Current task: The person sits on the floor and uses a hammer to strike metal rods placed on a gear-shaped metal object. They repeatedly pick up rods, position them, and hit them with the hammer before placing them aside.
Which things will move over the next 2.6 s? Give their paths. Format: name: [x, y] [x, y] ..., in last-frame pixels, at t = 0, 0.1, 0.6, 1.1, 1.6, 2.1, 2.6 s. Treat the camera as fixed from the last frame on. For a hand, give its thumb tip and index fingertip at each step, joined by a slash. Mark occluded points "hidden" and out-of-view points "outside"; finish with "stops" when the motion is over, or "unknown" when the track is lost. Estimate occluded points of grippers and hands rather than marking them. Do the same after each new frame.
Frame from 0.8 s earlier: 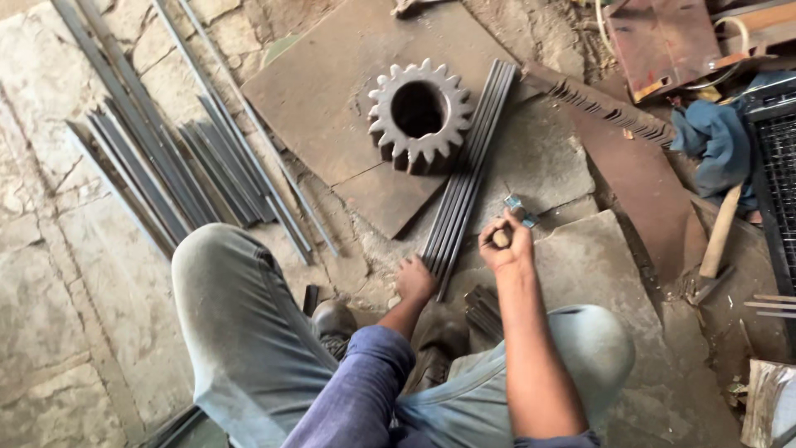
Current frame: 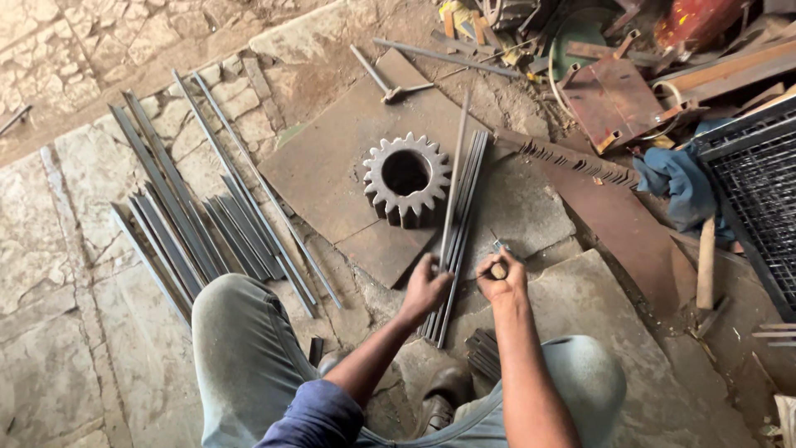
blue-headed hammer with wooden handle: [500, 259] [499, 259] [499, 256] [492, 214] [481, 187] [471, 178] [487, 85]
thin metal rod: [455, 174] [443, 175] [443, 157] [440, 149] [437, 156] [431, 186] [415, 244]
left hand: [450, 272]/[439, 260] [451, 243]/[445, 241] [440, 172]/[465, 173] [440, 166]/[458, 180] [415, 233]/[415, 238] [413, 272]/[407, 271] [403, 320]/[395, 317]
right hand: [502, 243]/[500, 254] [498, 243]/[497, 253] [494, 243]/[493, 253] [472, 246]/[475, 250] [466, 243]/[470, 244] [469, 226]/[469, 236] [474, 151]/[477, 151]

